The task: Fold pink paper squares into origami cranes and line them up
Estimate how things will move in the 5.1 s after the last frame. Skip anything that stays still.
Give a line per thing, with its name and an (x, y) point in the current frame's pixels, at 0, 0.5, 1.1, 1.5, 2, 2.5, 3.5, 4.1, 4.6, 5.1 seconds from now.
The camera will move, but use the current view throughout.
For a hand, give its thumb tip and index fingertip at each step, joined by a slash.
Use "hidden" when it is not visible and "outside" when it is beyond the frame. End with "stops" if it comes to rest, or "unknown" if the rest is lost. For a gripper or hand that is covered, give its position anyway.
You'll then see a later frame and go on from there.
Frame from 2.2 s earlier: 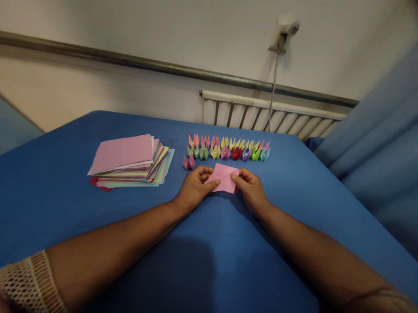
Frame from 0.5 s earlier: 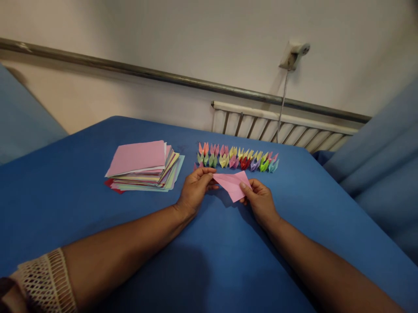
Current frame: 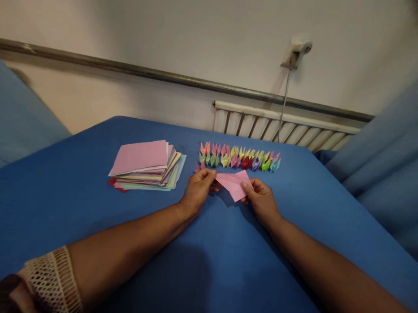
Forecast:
folded pink origami paper: (235, 184) (229, 186) (226, 180) (226, 182) (229, 185) (232, 203) stops
left hand: (219, 171)/(218, 178) (231, 183)/(231, 181) (227, 178)/(227, 175) (228, 181)/(228, 177) (220, 172)/(217, 171) (231, 205)/(231, 202) (228, 202)/(228, 204) (229, 203)/(228, 205) (228, 202)/(231, 202) (229, 203)/(232, 204)
right hand: (241, 183)/(243, 189) (234, 188)/(237, 190) (237, 185)/(235, 192) (239, 183)/(238, 192) (236, 184)/(239, 192) (243, 198)/(243, 190) (247, 210)/(239, 200) (248, 210)/(243, 196) stops

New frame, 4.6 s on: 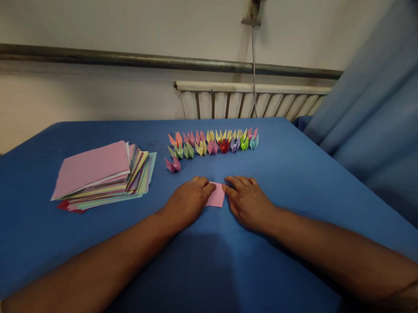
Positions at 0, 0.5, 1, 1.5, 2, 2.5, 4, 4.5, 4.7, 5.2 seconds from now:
folded pink origami paper: (215, 195) (216, 195) (215, 195) (215, 196) (215, 196) (216, 196) (211, 197) (212, 199) (207, 201) (201, 192)
left hand: (210, 194)/(215, 193) (212, 195)/(216, 195) (211, 194)/(216, 192) (211, 192)/(218, 188) (212, 194)/(218, 191) (214, 195)/(217, 194) (206, 213)/(211, 207) (201, 210)/(208, 206) (200, 205)/(205, 190) (193, 199)/(192, 200)
right hand: (230, 199)/(221, 186) (231, 199)/(223, 186) (232, 200)/(222, 189) (231, 201)/(221, 190) (231, 201)/(222, 188) (232, 198)/(223, 184) (213, 193)/(217, 182) (216, 192)/(214, 180) (213, 196)/(210, 184) (207, 194)/(203, 181)

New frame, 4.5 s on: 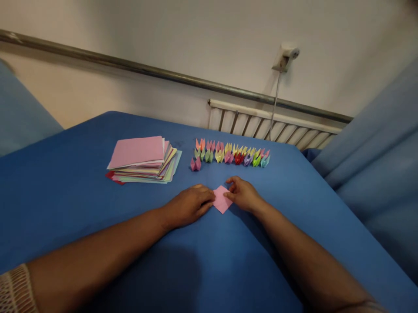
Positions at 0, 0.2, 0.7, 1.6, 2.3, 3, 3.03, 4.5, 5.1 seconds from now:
folded pink origami paper: (221, 199) (217, 200) (216, 190) (212, 196) (215, 195) (217, 194) (216, 194) (210, 195) (214, 197)
left hand: (213, 204)/(218, 203) (212, 200)/(218, 190) (209, 193)/(207, 194) (199, 199)/(209, 195) (210, 198)/(206, 202) (210, 203)/(213, 205) (211, 202)/(212, 204) (211, 198)/(214, 188) (211, 199)/(215, 197)
right hand: (225, 195)/(225, 184) (222, 197)/(221, 186) (221, 192)/(219, 181) (217, 205)/(218, 203) (223, 199)/(226, 202) (222, 199)/(225, 191) (221, 198)/(225, 189) (219, 198)/(217, 199) (223, 196)/(222, 197)

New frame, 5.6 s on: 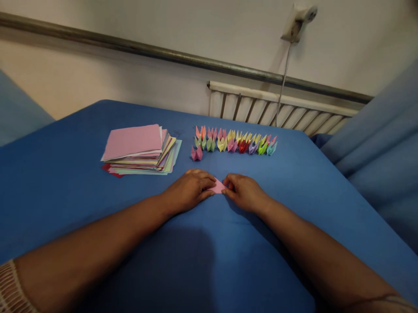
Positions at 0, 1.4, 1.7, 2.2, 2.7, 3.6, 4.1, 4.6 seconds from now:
folded pink origami paper: (217, 186) (212, 181) (211, 180) (212, 182) (213, 182) (214, 185) (217, 186) (227, 171)
left hand: (215, 193)/(219, 188) (211, 195)/(218, 189) (212, 199)/(216, 190) (214, 201)/(219, 189) (211, 204)/(217, 193) (212, 186)/(214, 176) (215, 185)/(219, 164) (224, 188)/(221, 188)
right hand: (224, 191)/(225, 187) (219, 201)/(212, 189) (217, 200)/(211, 182) (216, 202)/(214, 180) (215, 202)/(215, 177) (220, 188)/(217, 181) (218, 184)/(218, 182) (229, 170)/(235, 173)

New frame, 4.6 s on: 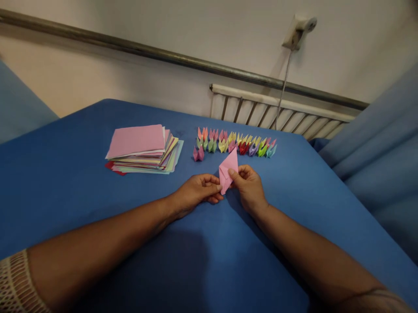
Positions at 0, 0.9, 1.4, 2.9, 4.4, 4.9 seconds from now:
folded pink origami paper: (228, 171) (232, 170) (230, 171) (220, 180) (218, 180) (217, 183)
left hand: (225, 187)/(222, 188) (224, 193)/(223, 184) (220, 189)/(222, 183) (221, 182)/(217, 186) (221, 189)/(219, 179) (218, 181)/(220, 177)
right hand: (230, 170)/(236, 173) (233, 168)/(235, 176) (230, 170)/(230, 175) (220, 181)/(222, 185) (226, 174)/(223, 182) (224, 178)/(230, 188)

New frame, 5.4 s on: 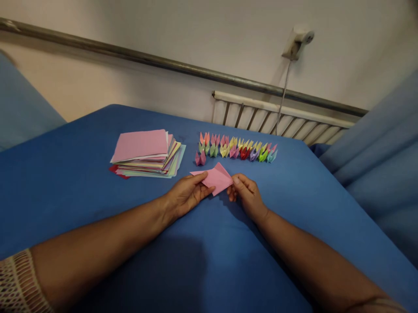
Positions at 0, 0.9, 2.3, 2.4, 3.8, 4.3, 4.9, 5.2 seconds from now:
folded pink origami paper: (216, 179) (219, 178) (218, 192) (218, 193) (217, 192) (216, 193) (224, 179) (219, 186)
left hand: (210, 176)/(211, 174) (211, 176)/(214, 173) (220, 182)/(220, 187) (220, 184)/(220, 192) (212, 174)/(211, 193) (221, 184)/(217, 189) (211, 173)/(220, 176) (217, 177)/(221, 179)
right hand: (234, 179)/(229, 189) (225, 185)/(226, 180) (229, 179)/(225, 187) (226, 181)/(227, 189) (221, 188)/(223, 189) (220, 187)/(225, 194) (230, 177)/(233, 182) (226, 181)/(229, 186)

